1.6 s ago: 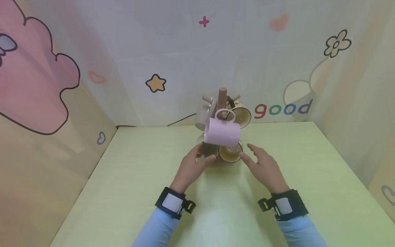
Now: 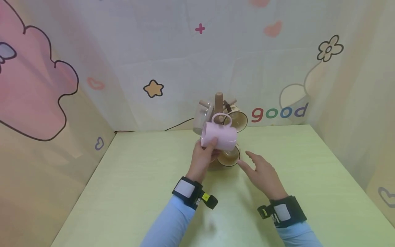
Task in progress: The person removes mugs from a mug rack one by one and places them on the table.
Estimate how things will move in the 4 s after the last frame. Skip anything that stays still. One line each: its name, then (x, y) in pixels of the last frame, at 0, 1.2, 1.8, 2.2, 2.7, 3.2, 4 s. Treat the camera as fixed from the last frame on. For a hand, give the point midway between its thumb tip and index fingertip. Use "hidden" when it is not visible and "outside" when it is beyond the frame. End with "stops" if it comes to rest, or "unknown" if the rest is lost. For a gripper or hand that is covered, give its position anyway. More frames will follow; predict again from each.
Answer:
pink mug: (219, 136) (217, 139) (211, 147) (210, 154) (209, 161) (212, 172) (221, 184)
left hand: (217, 135) (210, 138) (206, 144) (207, 150) (209, 157) (212, 167) (222, 179)

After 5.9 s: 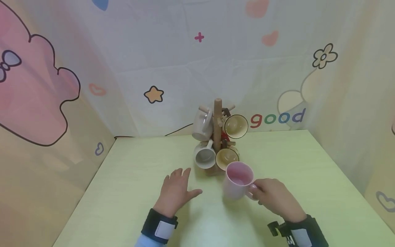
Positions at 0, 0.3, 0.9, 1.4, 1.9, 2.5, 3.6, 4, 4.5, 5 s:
pink mug: (238, 180) (248, 177) (270, 172) (282, 175) (299, 180) (304, 183) stops
left hand: (198, 176) (191, 177) (184, 178) (183, 180) (184, 180) (183, 180) (184, 182) (185, 183) (185, 181) (184, 178)
right hand: (248, 187) (256, 185) (276, 182) (289, 187) (306, 190) (309, 192) (308, 192) (308, 192) (308, 193) (308, 190)

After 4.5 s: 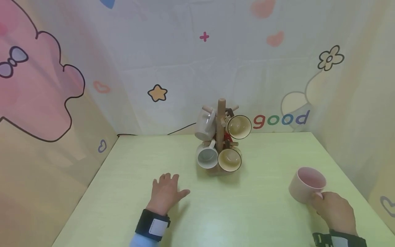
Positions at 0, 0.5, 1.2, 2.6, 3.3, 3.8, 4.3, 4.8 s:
pink mug: (307, 185) (307, 185) (308, 177) stops
left hand: (187, 181) (186, 177) (186, 170) (193, 141) (201, 121) (206, 113) (209, 112) (209, 112)
right hand: (311, 196) (310, 193) (310, 179) (261, 159) (239, 141) (228, 134) (224, 130) (223, 136)

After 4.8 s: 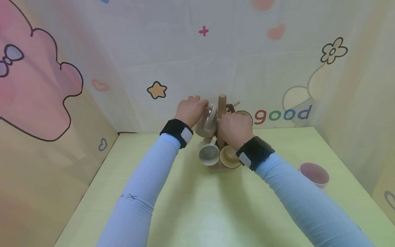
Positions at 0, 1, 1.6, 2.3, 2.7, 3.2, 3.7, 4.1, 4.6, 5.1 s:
left hand: (210, 109) (207, 111) (208, 111) (205, 114) (205, 115) (204, 115) (205, 117) (205, 117) (205, 116) (202, 118)
right hand: (224, 133) (232, 121) (234, 116) (233, 114) (232, 112) (231, 111) (230, 111) (230, 110) (230, 109) (236, 116)

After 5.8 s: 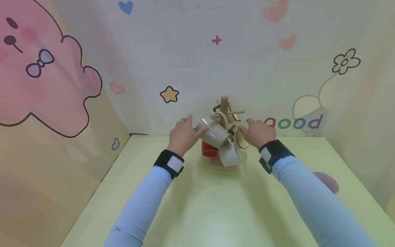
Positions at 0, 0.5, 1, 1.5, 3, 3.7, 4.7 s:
smooth grey-beige mug: (212, 132) (212, 132) (212, 133) (212, 133) (207, 131) (197, 131) (189, 140)
left hand: (202, 123) (201, 132) (208, 134) (212, 132) (208, 129) (197, 127) (189, 139)
right hand: (244, 125) (244, 127) (242, 129) (241, 132) (242, 136) (241, 142) (250, 161)

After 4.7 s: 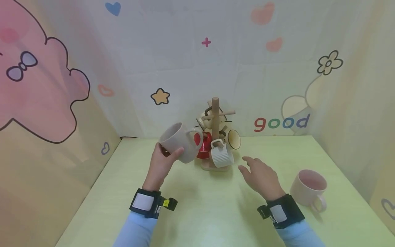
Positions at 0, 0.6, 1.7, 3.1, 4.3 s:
smooth grey-beige mug: (180, 143) (183, 153) (205, 175) (216, 186) (222, 185)
left hand: (181, 141) (185, 153) (206, 172) (215, 182) (212, 182)
right hand: (241, 161) (242, 169) (227, 182) (228, 195) (236, 192)

